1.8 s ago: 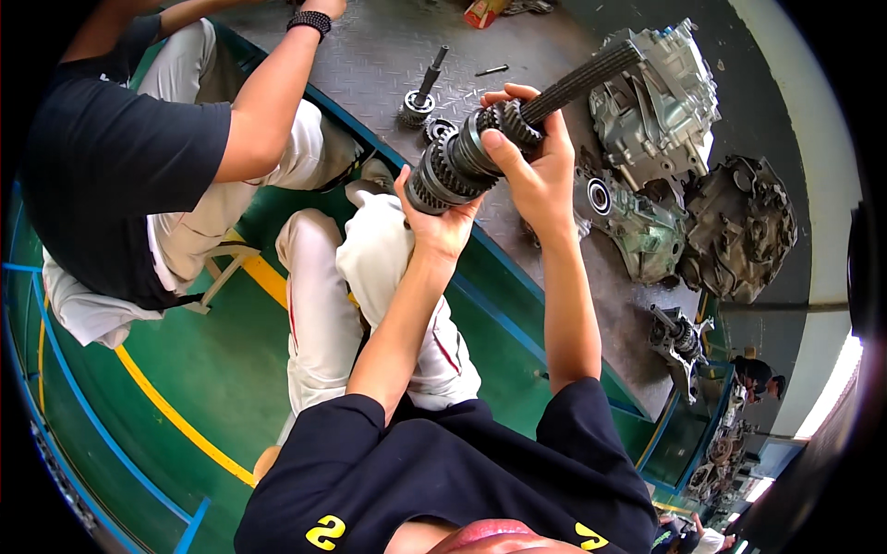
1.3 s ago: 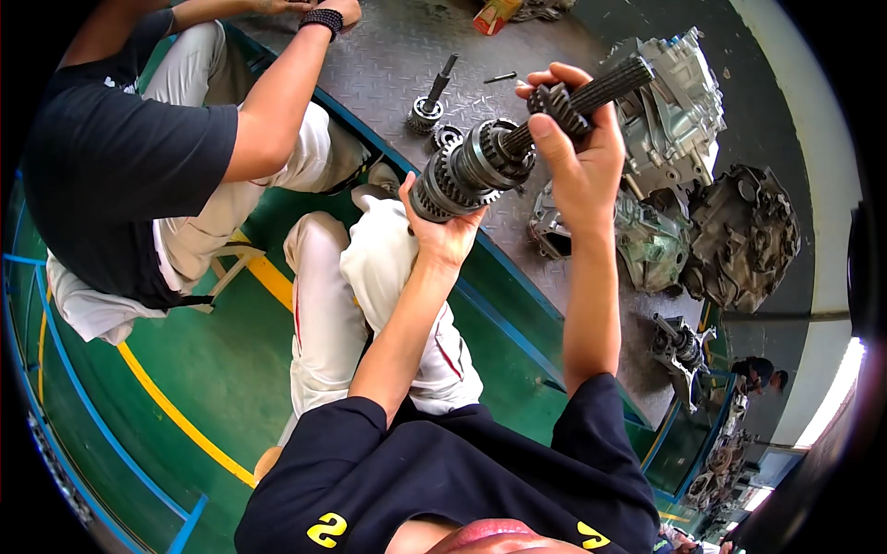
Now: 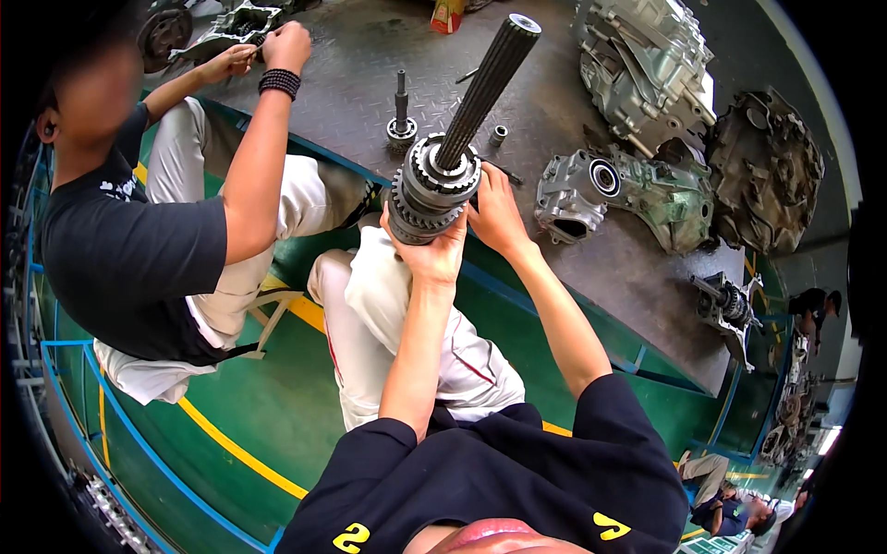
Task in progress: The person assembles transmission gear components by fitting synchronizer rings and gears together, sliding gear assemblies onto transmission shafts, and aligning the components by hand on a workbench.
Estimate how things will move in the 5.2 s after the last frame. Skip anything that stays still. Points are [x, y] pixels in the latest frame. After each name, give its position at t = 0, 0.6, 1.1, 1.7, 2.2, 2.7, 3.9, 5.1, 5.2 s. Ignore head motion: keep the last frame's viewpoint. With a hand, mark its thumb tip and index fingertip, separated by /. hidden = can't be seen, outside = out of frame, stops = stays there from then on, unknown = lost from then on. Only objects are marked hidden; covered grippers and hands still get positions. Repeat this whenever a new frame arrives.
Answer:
splined transmission shaft with gears: [452, 150] [473, 148] [476, 159] [473, 156] [436, 166] [419, 183] stops
synchronizer sleeve ring: [438, 177] [450, 169] [481, 135] [550, 17] [494, 83] hidden [471, 120] stops
large splined synchronizer hub: [448, 162] [461, 157] [492, 127] [557, 9] hidden hidden [555, 114] [557, 72] [563, 72]
left hand: [376, 207]/[407, 176] [393, 199]/[425, 173] [399, 197]/[432, 171] [394, 201]/[426, 169] [378, 207]/[406, 177] [362, 215]/[390, 183] stops
right hand: [458, 197]/[472, 167] [429, 186]/[460, 131] [452, 153]/[485, 98] [518, 9]/outside [462, 85]/[495, 71] [446, 127]/[464, 107] [583, 169]/[581, 85] [611, 77]/[555, 56] [583, 81]/[561, 48]

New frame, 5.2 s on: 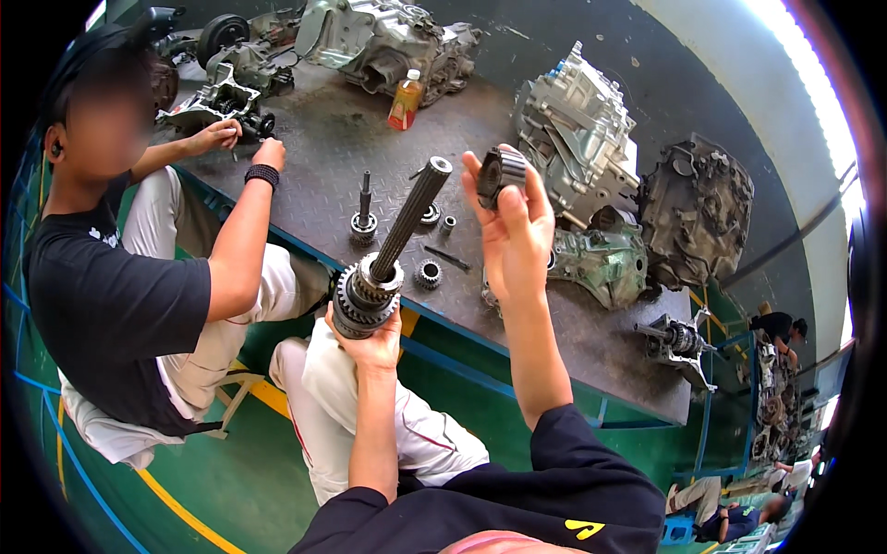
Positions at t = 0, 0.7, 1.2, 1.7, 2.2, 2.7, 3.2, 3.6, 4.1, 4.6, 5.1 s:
splined transmission shaft with gears: [383, 266] [389, 270] [403, 265] [404, 260] [397, 265] [382, 246] [331, 274] [301, 286] [305, 292] [332, 275] [375, 263]
large splined synchronizer hub: [502, 176] [445, 162] [394, 247] [390, 260] [374, 271] [363, 265] [348, 297] [336, 300] [313, 297] [334, 284] [359, 275]
left hand: [329, 302]/[351, 274] [332, 303]/[354, 278] [335, 303]/[359, 278] [335, 301]/[361, 280] [334, 304]/[361, 279] [329, 303]/[353, 276] [321, 304]/[338, 275] [313, 310]/[330, 283] [311, 314]/[325, 288] [323, 315]/[339, 287] [320, 309]/[343, 281]
right hand: [516, 183]/[500, 154] [440, 208]/[446, 120] [403, 279]/[380, 219] [391, 303]/[382, 227] [370, 298]/[375, 230] [369, 295]/[362, 241] [336, 316]/[345, 257] [326, 328]/[340, 258] [408, 287]/[413, 260] [386, 325]/[386, 267] [372, 265]/[365, 227]

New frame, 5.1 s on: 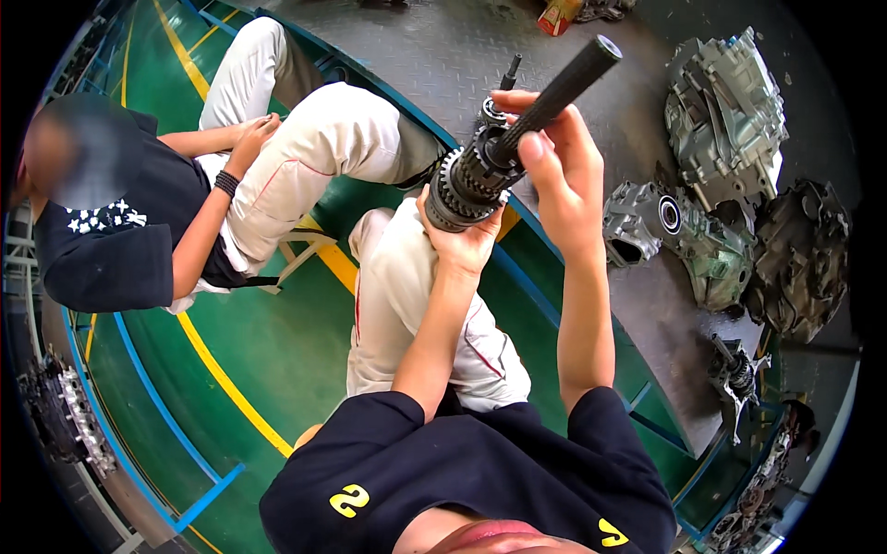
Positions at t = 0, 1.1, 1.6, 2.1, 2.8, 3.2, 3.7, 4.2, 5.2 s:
splined transmission shaft with gears: [499, 152] [488, 151] [508, 164] [520, 160] [521, 159] [519, 151] [500, 153] [487, 150] [515, 158]
synchronizer sleeve ring: hidden [567, 110] [621, 34] [473, 148] [470, 144] [456, 139] [464, 136] [473, 126] [460, 131]
large splined synchronizer hub: [495, 152] [480, 160] [499, 171] [509, 168] [509, 164] [501, 163] [490, 163] [481, 162] [506, 165]
right hand: [516, 145]/[515, 103] [565, 104]/[576, 92] [657, 83]/[596, 16] [505, 201]/[523, 91] [478, 171]/[518, 114] [447, 162]/[508, 112] [467, 177]/[505, 114] [451, 162]/[506, 113] [468, 178]/[523, 89]

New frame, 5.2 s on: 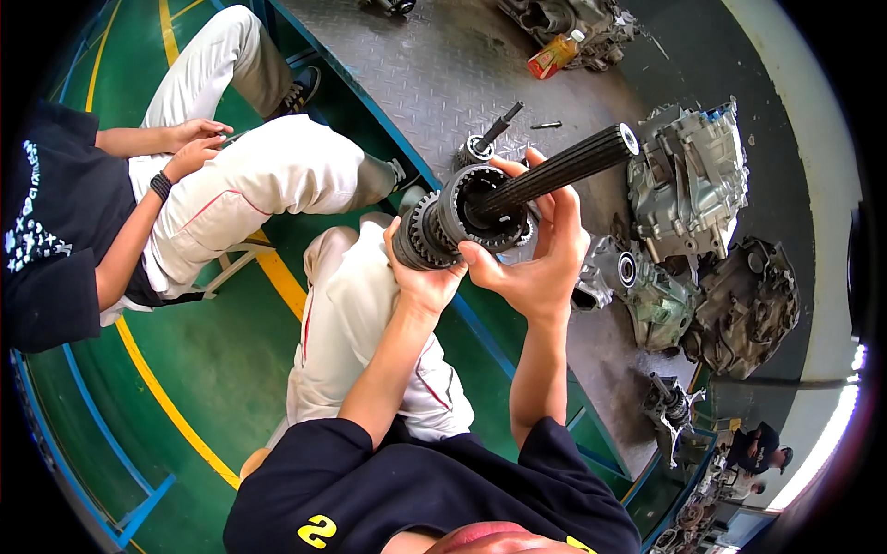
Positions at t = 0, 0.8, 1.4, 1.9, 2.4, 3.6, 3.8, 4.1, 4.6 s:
splined transmission shaft with gears: [488, 206] [497, 208] [491, 208] [487, 208] [453, 203] [451, 209] [464, 216] [481, 215] [497, 220]
small toothed gear: [517, 233] [517, 233] [517, 233] [517, 233] [517, 233] [555, 214] [640, 205] [616, 163] [499, 215]
synchronizer sleeve ring: [484, 209] [485, 209] [454, 220] [465, 218] [441, 216] [438, 222] [453, 223] [463, 223] [465, 229]
large splined synchronizer hub: [478, 212] [487, 212] [473, 212] [478, 212] [448, 210] [444, 216] [463, 217] [475, 217] hidden
right hand: [457, 239]/[533, 153] [480, 248]/[528, 152] [460, 252]/[492, 167] [451, 254]/[482, 171] [558, 192]/[569, 184] [557, 223]/[550, 197] [657, 228]/[619, 162] [594, 209]/[637, 104] [502, 249]/[505, 181]

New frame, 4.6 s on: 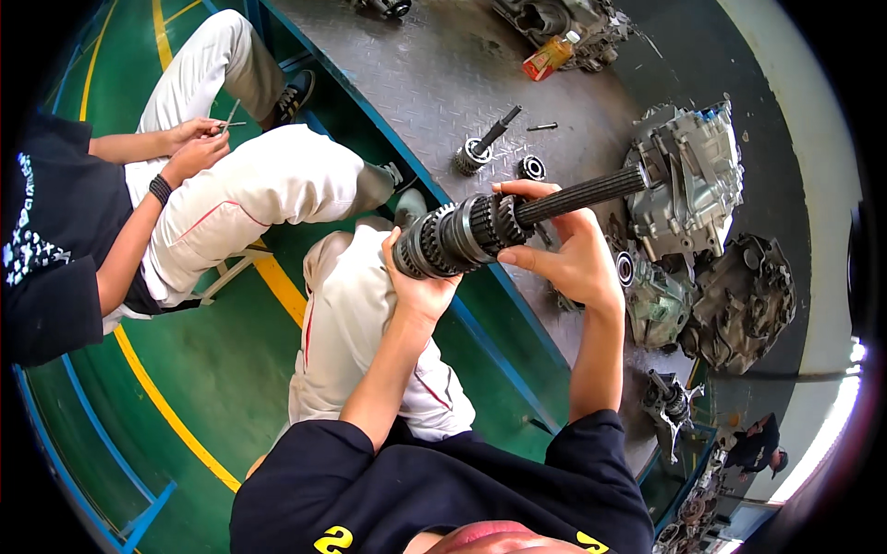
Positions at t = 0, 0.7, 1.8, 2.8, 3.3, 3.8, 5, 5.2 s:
splined transmission shaft with gears: [496, 223] [473, 225] [498, 164] [571, 181] [576, 188] [584, 185] [589, 230] [603, 244]
small toothed gear: [502, 222] [468, 225] hidden hidden hidden hidden hidden hidden
synchronizer sleeve ring: [464, 233] [447, 235] [512, 208] hidden hidden hidden hidden hidden
synchronizer sleeve with brass ring: hidden hidden [472, 117] [582, 146] [588, 154] [597, 155] [624, 226] [641, 244]
left hand: [391, 229]/[434, 217] [387, 227]/[423, 216] [509, 74]/[504, 95] [645, 158]/[618, 154] [644, 165]/[618, 156] [654, 175]/[635, 155] [457, 145]/[450, 127] [487, 164]/[493, 153]
right hand: [504, 255]/[506, 187] [603, 247]/[635, 221] [484, 218]/[533, 184] [510, 202]/[560, 188] [517, 203]/[571, 187] [522, 201]/[564, 185] [533, 234]/[559, 222] [552, 244]/[567, 228]

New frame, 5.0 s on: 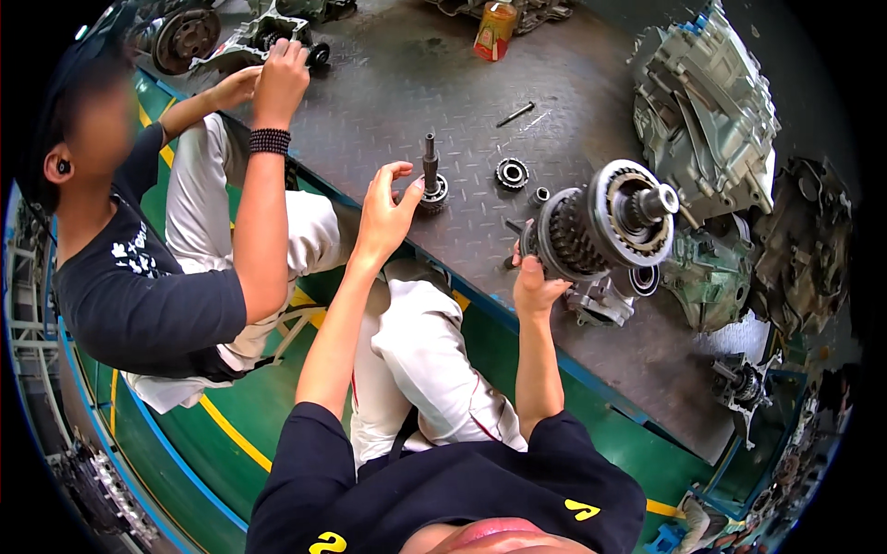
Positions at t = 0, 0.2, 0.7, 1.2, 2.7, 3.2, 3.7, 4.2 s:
splined transmission shaft with gears: [589, 229] [607, 242] [586, 248] [567, 234] [538, 203] [544, 208] [567, 216] [576, 226]
small splined synchronizer hub: [511, 173] [511, 173] [517, 174] [596, 124] [627, 205] [506, 117] hidden hidden
synchronizer sleeve with brass ring: [631, 212] [655, 230] [626, 239] [590, 211] [649, 206] [536, 110] [473, 216] [468, 223]
left hand: [416, 184]/[407, 166] [443, 199]/[442, 187] [511, 193]/[515, 158] [594, 171]/[592, 78] [616, 264]/[646, 146] [540, 153]/[518, 91] [479, 235]/[467, 195] [470, 240]/[459, 205]
right hand: [519, 255]/[555, 227] [539, 263]/[566, 232] [519, 268]/[552, 239] [517, 258]/[561, 223] [503, 244]/[546, 207] [508, 250]/[553, 212] [517, 256]/[558, 214] [521, 261]/[556, 226]

